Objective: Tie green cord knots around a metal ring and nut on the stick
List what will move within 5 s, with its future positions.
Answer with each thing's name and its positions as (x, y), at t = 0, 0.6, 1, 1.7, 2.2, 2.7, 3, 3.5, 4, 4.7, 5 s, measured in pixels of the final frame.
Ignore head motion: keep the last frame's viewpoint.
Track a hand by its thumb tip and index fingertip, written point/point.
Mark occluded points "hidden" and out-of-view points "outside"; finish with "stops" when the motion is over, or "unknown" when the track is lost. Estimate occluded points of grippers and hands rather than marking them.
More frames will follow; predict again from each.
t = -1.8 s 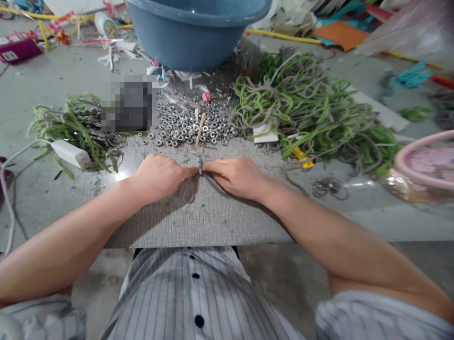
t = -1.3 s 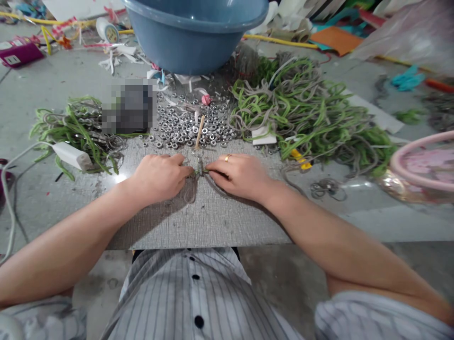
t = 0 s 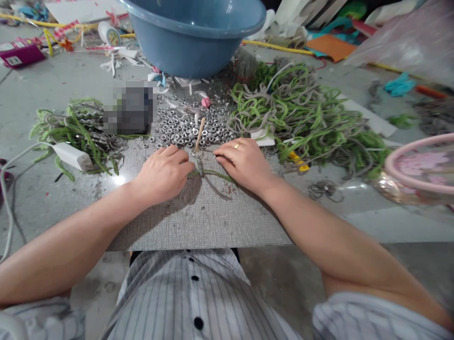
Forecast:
green cord: (203, 172) (203, 172) (200, 173) (200, 173) (208, 172) (210, 167) (210, 162) (209, 166) stops
left hand: (183, 171)/(189, 171) (188, 176)/(198, 179) (190, 177)/(196, 182) (193, 179)/(198, 183) (181, 166)/(191, 169) (188, 166)/(190, 169) (203, 178)/(201, 173) (203, 175)/(195, 183) (201, 176)/(195, 185) (206, 173)/(195, 183) (202, 176)/(199, 182)
right hand: (216, 157)/(211, 158) (212, 167)/(204, 158) (203, 180)/(196, 169) (202, 184)/(193, 164) (234, 165)/(232, 165) (230, 176)/(234, 180) (216, 166)/(226, 166) (220, 154)/(226, 158) (208, 178)/(198, 177) (209, 176)/(201, 178) (209, 178)/(204, 180)

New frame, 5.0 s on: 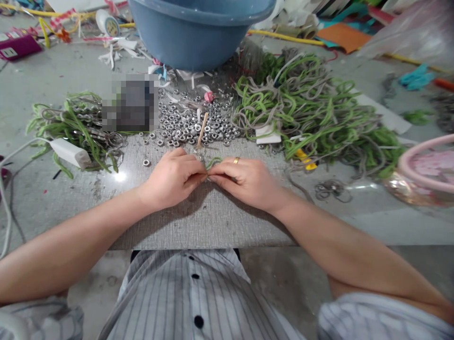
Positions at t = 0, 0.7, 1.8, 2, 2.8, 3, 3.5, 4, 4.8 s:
green cord: (210, 164) (208, 168) (208, 166) (208, 166) (206, 166) (199, 174) (198, 174) (205, 172) (199, 175)
left hand: (203, 174)/(200, 180) (196, 180)/(196, 182) (198, 180)/(196, 181) (198, 179)/(196, 181) (195, 181)/(196, 186) (184, 178)/(184, 183) (188, 177)/(188, 174) (199, 183)/(195, 183) (186, 175)/(186, 180)
right hand: (211, 176)/(205, 179) (215, 176)/(214, 181) (211, 179)/(205, 178) (211, 179)/(208, 181) (207, 183)/(204, 181) stops

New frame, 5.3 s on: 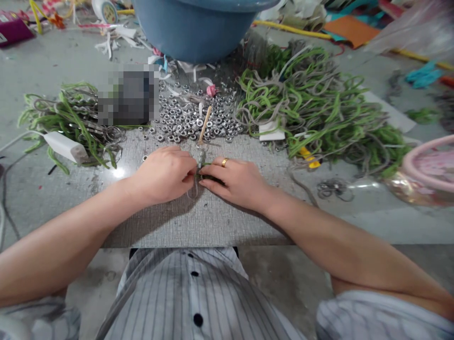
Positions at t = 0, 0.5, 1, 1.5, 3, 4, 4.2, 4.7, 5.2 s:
green cord: (199, 172) (194, 170) (201, 171) (202, 172) (193, 172) (188, 169) (192, 168) (201, 168) (207, 169)
left hand: (187, 173)/(186, 178) (168, 169)/(163, 173) (190, 179)/(176, 177) (191, 199)/(179, 193) (172, 181)/(170, 187) (165, 161)/(162, 165) (180, 153)/(180, 160) (197, 155)/(194, 160) (202, 173)/(215, 168)
right hand: (201, 181)/(199, 174) (207, 180)/(204, 175) (216, 175)/(221, 179) (213, 182)/(213, 182) (204, 180)/(197, 177) (201, 195)/(195, 181) (206, 179)/(201, 174) (206, 175)/(203, 175) (210, 170)/(213, 178)

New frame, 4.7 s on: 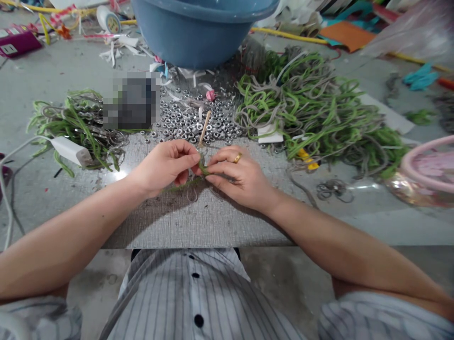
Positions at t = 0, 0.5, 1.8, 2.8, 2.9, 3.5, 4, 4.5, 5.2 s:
left hand: (197, 158)/(195, 162) (202, 175)/(215, 170) (192, 175)/(194, 183) (195, 176)/(194, 182) (194, 177)/(194, 182) (194, 178)/(193, 182) (197, 179)/(195, 180) stops
right hand: (206, 177)/(204, 177) (210, 172)/(213, 180) (204, 180)/(202, 175) (204, 178)/(203, 177) (206, 176)/(206, 179) (206, 178)/(208, 183) (208, 177)/(211, 183) (205, 180)/(205, 177) (220, 169)/(221, 174)

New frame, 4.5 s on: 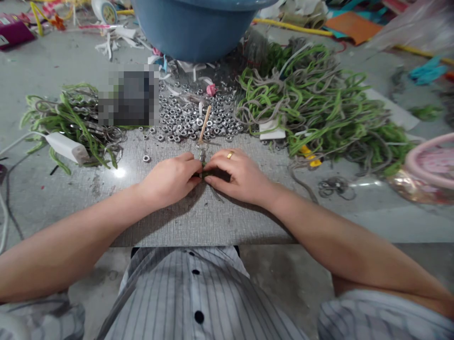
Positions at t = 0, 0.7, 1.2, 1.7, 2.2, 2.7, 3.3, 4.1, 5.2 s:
left hand: (196, 177)/(195, 177) (195, 177)/(195, 176) (188, 176)/(189, 172) (179, 173)/(177, 182) (170, 170)/(167, 176) (165, 167)/(162, 175) (193, 169)/(196, 167) (190, 176)/(196, 175) (188, 176)/(195, 174)
right hand: (205, 177)/(204, 175) (220, 166)/(221, 172) (219, 169)/(220, 173) (220, 171)/(220, 175) (229, 171)/(230, 176) (230, 171)/(232, 177) (213, 176)/(211, 177) (209, 176)/(211, 179) (211, 178)/(207, 178)

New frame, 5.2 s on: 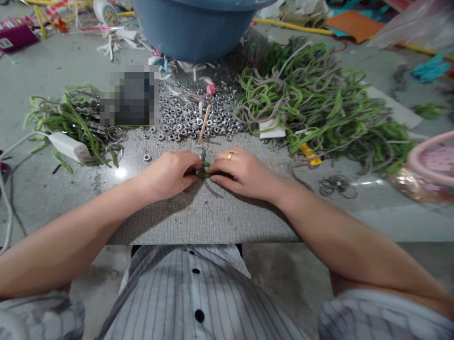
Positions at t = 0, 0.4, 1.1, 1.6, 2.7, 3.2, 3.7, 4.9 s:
green cord: (204, 172) (205, 172) (203, 173) (201, 172) (204, 171) (209, 176) (214, 177) (210, 167)
left hand: (188, 175)/(196, 173) (196, 176)/(198, 178) (195, 176)/(196, 179) (195, 176)/(194, 180) (194, 173)/(197, 177) (193, 175)/(196, 175) (204, 181)/(197, 173) (211, 201)/(201, 173)
right hand: (211, 176)/(208, 177) (211, 177)/(207, 176) (204, 190)/(207, 190) (205, 170)/(202, 173) (204, 176)/(203, 178) (202, 183)/(206, 173) (205, 188)/(208, 175) (212, 167)/(211, 170)

